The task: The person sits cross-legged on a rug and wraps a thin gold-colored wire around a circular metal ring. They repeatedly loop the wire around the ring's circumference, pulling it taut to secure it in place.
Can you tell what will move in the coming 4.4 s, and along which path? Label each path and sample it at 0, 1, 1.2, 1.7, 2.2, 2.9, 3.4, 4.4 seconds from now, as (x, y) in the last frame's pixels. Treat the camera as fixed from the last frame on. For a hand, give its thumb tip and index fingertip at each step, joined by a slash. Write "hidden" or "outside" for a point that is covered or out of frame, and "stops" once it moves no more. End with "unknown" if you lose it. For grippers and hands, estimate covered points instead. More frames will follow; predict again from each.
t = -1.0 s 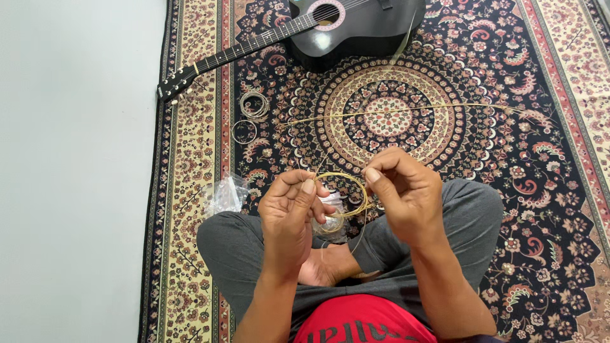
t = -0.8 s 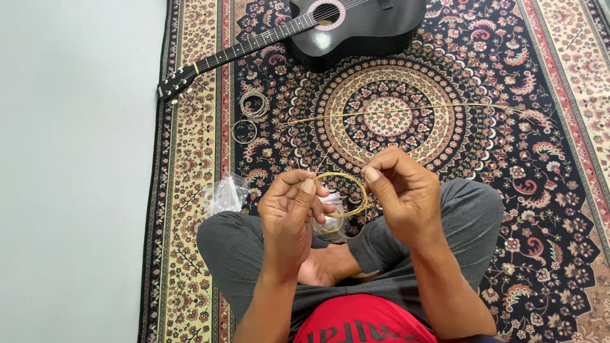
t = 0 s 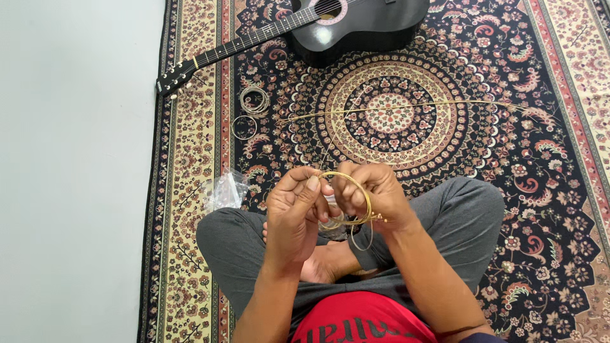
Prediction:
coiled gold wire ring: (344, 197) (338, 183) (338, 184) (333, 182) (336, 177) (337, 181) (333, 187) (341, 199)
left hand: (314, 179)/(320, 173) (312, 177)/(316, 168) (311, 178)/(313, 169) (308, 179)/(311, 170) (314, 186)/(315, 176) (325, 191)/(325, 184) (305, 186)/(309, 178) (311, 185)/(317, 180)
right hand: (347, 200)/(345, 199) (349, 165)/(350, 165) (353, 166)/(354, 171) (344, 166)/(347, 170) (336, 172)/(338, 171) (343, 167)/(346, 153) (338, 170)/(342, 162) (357, 177)/(356, 172)

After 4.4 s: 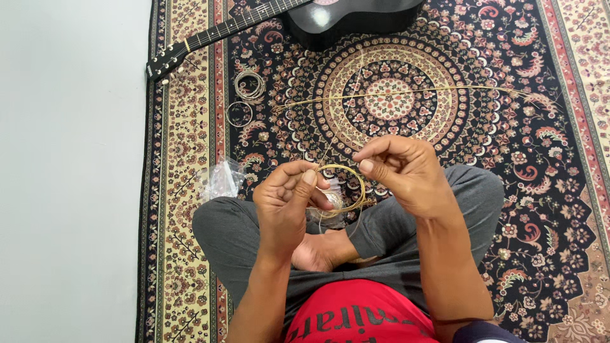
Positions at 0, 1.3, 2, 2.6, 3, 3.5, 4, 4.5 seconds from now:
coiled gold wire ring: (340, 188) (337, 200) (331, 204) (326, 203) (337, 194) (342, 182) stops
left hand: (310, 174)/(315, 168) (319, 181)/(323, 174) (327, 185)/(332, 180) (334, 191)/(340, 190) (325, 173)/(329, 172) (316, 166)/(316, 154) (315, 169)/(321, 166) (319, 170)/(320, 166)
right hand: (358, 166)/(357, 160) (348, 181)/(335, 180) (342, 181)/(338, 182) (362, 166)/(352, 167) (340, 188)/(330, 155) (350, 163)/(343, 164) (352, 154)/(345, 156) (352, 153)/(343, 155)

